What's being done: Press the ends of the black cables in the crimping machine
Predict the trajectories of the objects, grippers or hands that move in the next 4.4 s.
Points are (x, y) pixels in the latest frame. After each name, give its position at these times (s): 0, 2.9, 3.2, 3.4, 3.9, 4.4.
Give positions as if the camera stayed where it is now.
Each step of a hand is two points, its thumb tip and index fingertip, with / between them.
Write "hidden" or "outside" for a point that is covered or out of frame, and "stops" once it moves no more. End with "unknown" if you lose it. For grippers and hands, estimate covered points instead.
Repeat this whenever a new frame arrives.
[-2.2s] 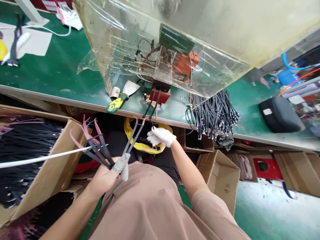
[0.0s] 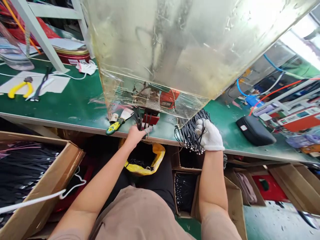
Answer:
bunch of black cables with pink wire ends: (137, 119) (93, 139) (98, 136) (116, 119) (146, 118) (147, 123)
pair of flat black cables: (201, 132) (151, 128) (151, 128) (151, 128) (152, 128) hidden
pair of flat black cables: hidden hidden hidden (204, 127) (201, 139) (193, 142)
left hand: (154, 127)/(147, 127) (127, 148)/(120, 153) (134, 137)/(119, 147) (138, 128)/(130, 134) (158, 133)/(152, 132) (157, 131)/(156, 144)
right hand: (203, 119)/(203, 120) (191, 128)/(194, 128) (200, 118)/(200, 119) (204, 112)/(207, 115) (203, 122)/(201, 125) (202, 128)/(201, 129)

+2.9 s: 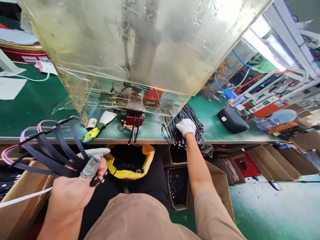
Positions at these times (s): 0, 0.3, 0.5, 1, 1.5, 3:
bunch of black cables with pink wire ends: (58, 155) (63, 151) (91, 126) (130, 120) (131, 126) (21, 173)
pair of flat black cables: hidden hidden (189, 123) (187, 134) (179, 138) (135, 143)
left hand: (105, 158)/(99, 164) (112, 145)/(97, 157) (119, 133)/(110, 141) (144, 135)/(138, 134) (143, 133)/(143, 147) (78, 164)/(84, 183)
right hand: (178, 125)/(181, 125) (185, 115)/(185, 115) (187, 109)/(190, 111) (186, 119)/(185, 121) (185, 126)/(185, 126) (128, 136)/(128, 138)

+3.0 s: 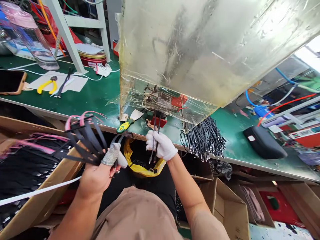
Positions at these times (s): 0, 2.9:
bunch of black cables with pink wire ends: (89, 141) (121, 161)
pair of flat black cables: (154, 141) (153, 127)
left hand: (121, 146)/(118, 163) (138, 172)/(131, 191)
right hand: (153, 133)/(151, 135) (149, 147)/(146, 157)

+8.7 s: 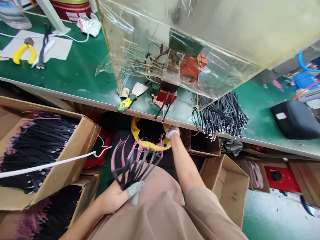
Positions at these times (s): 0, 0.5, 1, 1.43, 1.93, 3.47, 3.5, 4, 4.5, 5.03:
bunch of black cables with pink wire ends: (131, 170) (126, 136) (144, 95) (161, 102) (147, 140) hidden hidden hidden hidden hidden
scraper with yellow-green handle: (132, 98) (132, 98) (132, 98) (132, 98) (132, 98) (132, 98) (132, 98) (132, 100) (146, 93) (146, 96)
pair of flat black cables: (166, 107) (166, 107) (166, 107) (169, 103) (161, 136) hidden hidden hidden hidden hidden
left hand: (142, 177)/(136, 190) (145, 149)/(148, 148) (166, 108)/(157, 110) (165, 116)/(164, 118) (163, 154)/(158, 164) (122, 116)/(115, 112) (128, 114)/(121, 110) (129, 108)/(127, 102) (136, 103)/(135, 95) (138, 106)/(136, 99)

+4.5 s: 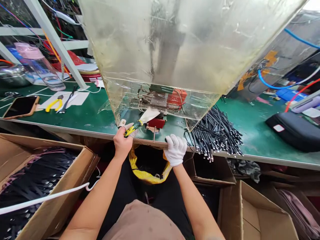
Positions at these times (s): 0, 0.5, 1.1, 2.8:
scraper with yellow-green handle: (141, 122) (140, 124) (147, 105) (127, 135)
left hand: (132, 131)/(131, 125) (134, 134)/(132, 128) (142, 112)/(143, 105) (116, 145)/(119, 138)
right hand: (170, 146)/(167, 137) (169, 145)/(166, 137) (170, 144)/(166, 137) (171, 117)/(175, 112)

